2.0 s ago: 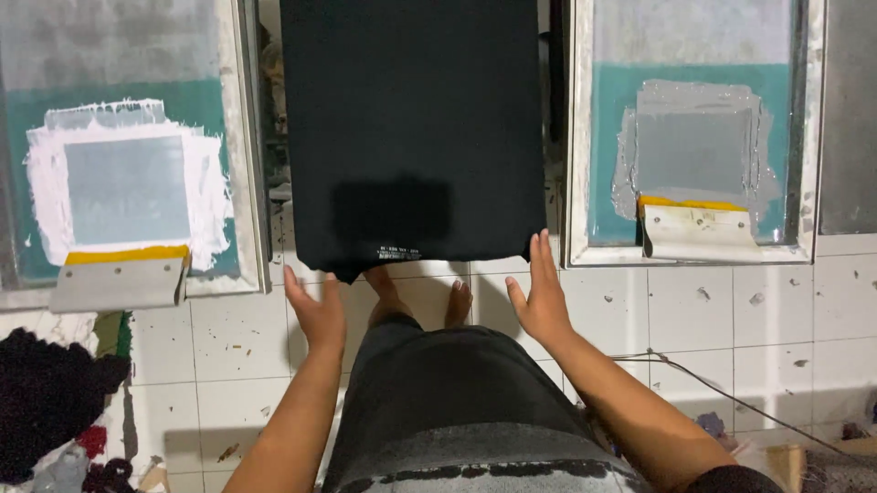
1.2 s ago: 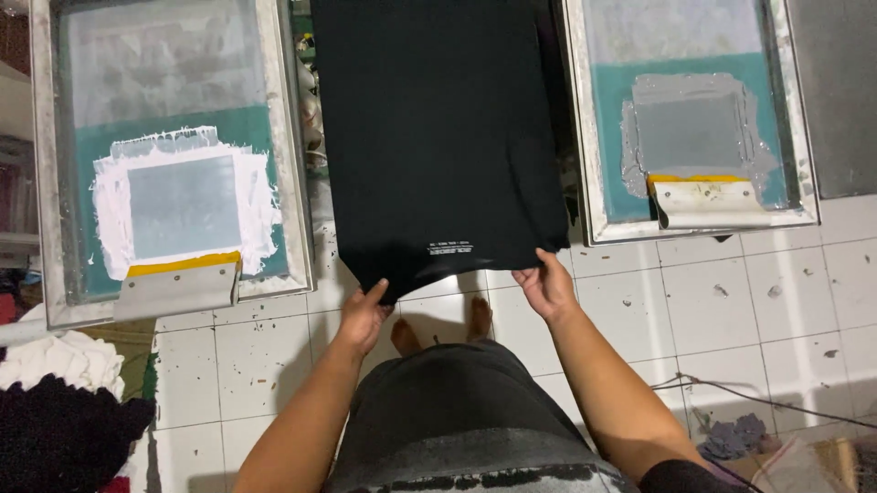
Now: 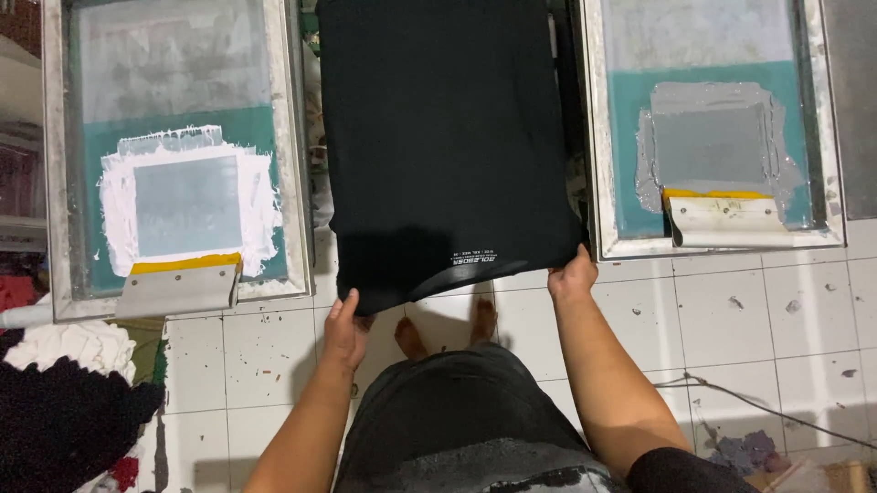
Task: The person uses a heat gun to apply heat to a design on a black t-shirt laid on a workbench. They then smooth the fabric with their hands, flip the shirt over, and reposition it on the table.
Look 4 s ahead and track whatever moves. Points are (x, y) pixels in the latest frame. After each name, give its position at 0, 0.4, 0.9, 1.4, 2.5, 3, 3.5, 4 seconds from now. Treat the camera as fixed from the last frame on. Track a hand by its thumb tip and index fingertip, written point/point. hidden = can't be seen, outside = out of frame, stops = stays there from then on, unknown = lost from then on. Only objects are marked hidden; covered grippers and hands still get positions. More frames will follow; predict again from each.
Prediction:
left hand: (354, 290)/(356, 287) (335, 271)/(335, 277) (328, 272)/(332, 283) (328, 264)/(334, 270) (344, 274)/(338, 276) (451, 182)/(437, 150) (383, 67)/(361, 38) (384, 12)/outside
right hand: (580, 243)/(577, 244) (568, 255)/(559, 260) (561, 257)/(546, 264) (542, 257)/(537, 259) (551, 267)/(548, 268) (486, 169)/(497, 134) (526, 46)/(539, 22) outside

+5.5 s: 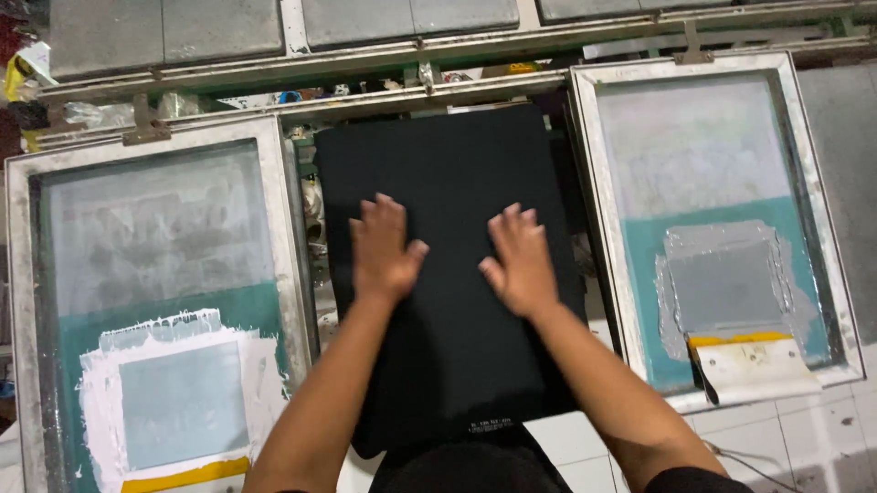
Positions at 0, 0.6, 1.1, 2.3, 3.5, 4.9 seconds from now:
left hand: (423, 246)/(398, 208) (417, 330)/(396, 298) (426, 408)/(400, 370) (426, 349)/(399, 316) (438, 389)/(426, 348) (402, 187)/(365, 153)
right hand: (486, 260)/(495, 218) (536, 313)/(559, 276) (546, 367)/(575, 324) (514, 329)/(540, 290) (511, 363)/(526, 317) (495, 169)/(517, 133)

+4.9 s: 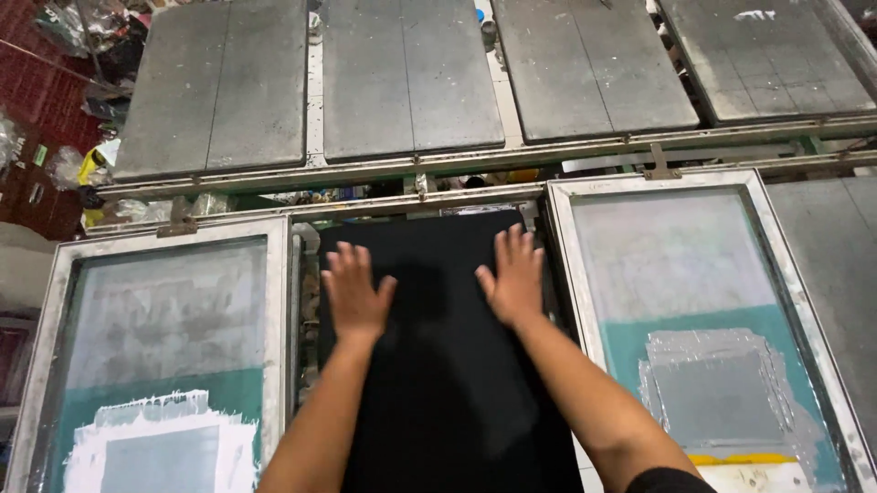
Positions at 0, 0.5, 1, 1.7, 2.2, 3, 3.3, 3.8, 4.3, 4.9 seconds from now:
left hand: (394, 284)/(363, 253) (390, 464)/(379, 421) outside/(437, 459) outside (470, 482)/(459, 439) (428, 409)/(425, 368) (391, 372)/(380, 332) (375, 309)/(357, 277) (363, 261)/(343, 236) (365, 259)/(344, 233)
right hand: (479, 272)/(501, 239) (516, 419)/(537, 376) (441, 488)/(450, 438) outside outside/(485, 472) (428, 415)/(433, 371) (472, 375)/(488, 335) (482, 338)/(505, 302) (485, 258)/(507, 231) (384, 381)/(377, 334)

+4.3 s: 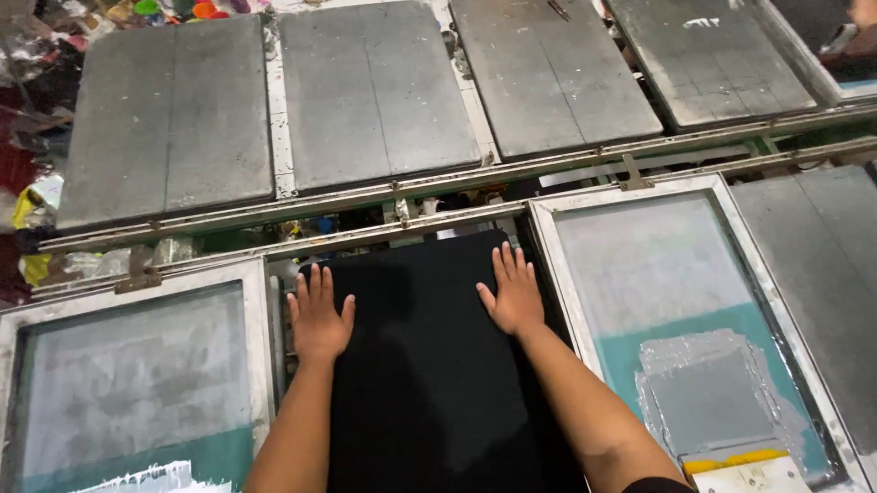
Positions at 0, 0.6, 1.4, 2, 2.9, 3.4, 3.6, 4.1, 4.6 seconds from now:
left hand: (350, 297)/(326, 272) (353, 296)/(327, 269) (441, 417)/(435, 371) outside/(425, 480) (393, 301)/(380, 269) (371, 276)/(356, 251) (374, 274)/(354, 248) (406, 317)/(383, 279) outside/(416, 466)
right hand: (478, 283)/(496, 252) (388, 427)/(375, 378) (513, 391)/(530, 351) (525, 451)/(544, 409) (433, 298)/(441, 261) (446, 263)/(458, 231) (415, 330)/(418, 285) (487, 343)/(498, 304) (500, 468)/(509, 421)

